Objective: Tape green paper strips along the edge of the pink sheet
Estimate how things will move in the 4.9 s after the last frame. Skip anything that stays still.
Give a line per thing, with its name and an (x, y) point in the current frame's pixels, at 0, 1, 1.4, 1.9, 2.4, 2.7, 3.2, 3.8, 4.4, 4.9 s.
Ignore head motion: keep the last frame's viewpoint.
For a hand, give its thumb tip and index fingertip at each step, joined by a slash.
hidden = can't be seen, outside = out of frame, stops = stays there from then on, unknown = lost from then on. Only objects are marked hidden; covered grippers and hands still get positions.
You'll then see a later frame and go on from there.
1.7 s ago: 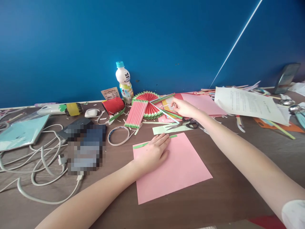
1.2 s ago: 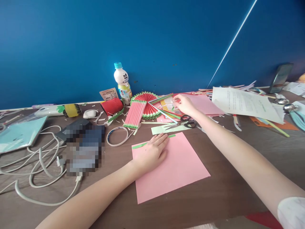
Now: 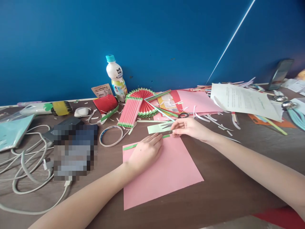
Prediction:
right hand: (172, 132)/(171, 130) (173, 133)/(176, 134) stops

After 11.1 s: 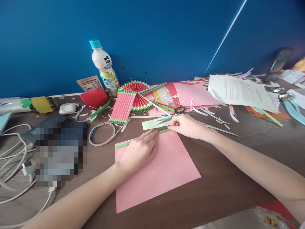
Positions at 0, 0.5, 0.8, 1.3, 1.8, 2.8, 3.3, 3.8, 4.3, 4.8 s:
green paper strip: (127, 144) (127, 145) (127, 145) (127, 144) (127, 145) (124, 144) (150, 129) (156, 132) stops
left hand: (154, 143)/(159, 136) (154, 143)/(159, 137) (155, 143)/(159, 137) (154, 143)/(159, 137) (155, 142)/(159, 137) (149, 138)/(157, 134) (144, 133)/(148, 135) (150, 138)/(152, 142) (154, 139)/(155, 144) (151, 137)/(157, 139)
right hand: (170, 127)/(176, 130) (170, 127)/(176, 130) (169, 127)/(176, 130) (174, 128)/(182, 126) (171, 129)/(184, 127) (160, 132)/(161, 135) (166, 123)/(163, 122) (162, 131)/(157, 126) (160, 135)/(157, 134) (160, 133)/(157, 134)

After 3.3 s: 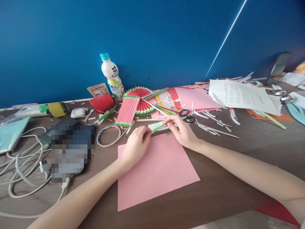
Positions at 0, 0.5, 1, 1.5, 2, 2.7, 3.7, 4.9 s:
green paper strip: (153, 131) (159, 133) (158, 136) (158, 134) (158, 136) (159, 134) (159, 128) (158, 134)
left hand: (148, 134)/(151, 137) (154, 139)/(155, 143) (157, 140)/(158, 145) (154, 139)/(160, 140) (154, 140)/(161, 140) (154, 138)/(156, 141) (151, 135)/(154, 140) (156, 142)/(160, 140)
right hand: (168, 125)/(165, 124) (164, 132)/(160, 127) (163, 136)/(160, 135) (163, 134)/(160, 135) (163, 136)/(160, 138) (178, 111)/(175, 115) (173, 118)/(170, 117) (162, 136)/(162, 138)

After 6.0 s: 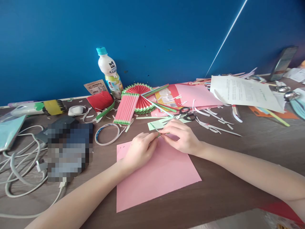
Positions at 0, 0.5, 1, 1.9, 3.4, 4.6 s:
green paper strip: (158, 132) (159, 133) (155, 129) (156, 127) (154, 125) (153, 143)
pink paper sheet: (155, 167) (155, 167) (155, 167) (155, 167) (155, 167) (160, 162)
left hand: (155, 139)/(160, 140) (154, 139)/(161, 140) (153, 133)/(155, 142) (149, 135)/(152, 135) (143, 128)/(146, 133) (150, 135)/(151, 141)
right hand: (164, 135)/(161, 136) (168, 127)/(166, 130) (183, 105)/(179, 105) (165, 127)/(164, 129) (167, 127)/(165, 130) (167, 137)/(163, 139)

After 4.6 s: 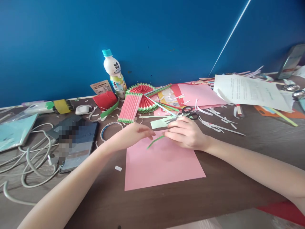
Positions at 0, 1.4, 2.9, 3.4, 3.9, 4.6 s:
left hand: (153, 132)/(153, 138) (138, 140)/(137, 139) (137, 142)/(133, 141) (137, 142)/(132, 142) (136, 142)/(133, 142) (134, 141)/(133, 143)
right hand: (169, 134)/(165, 137) (169, 131)/(170, 132) stops

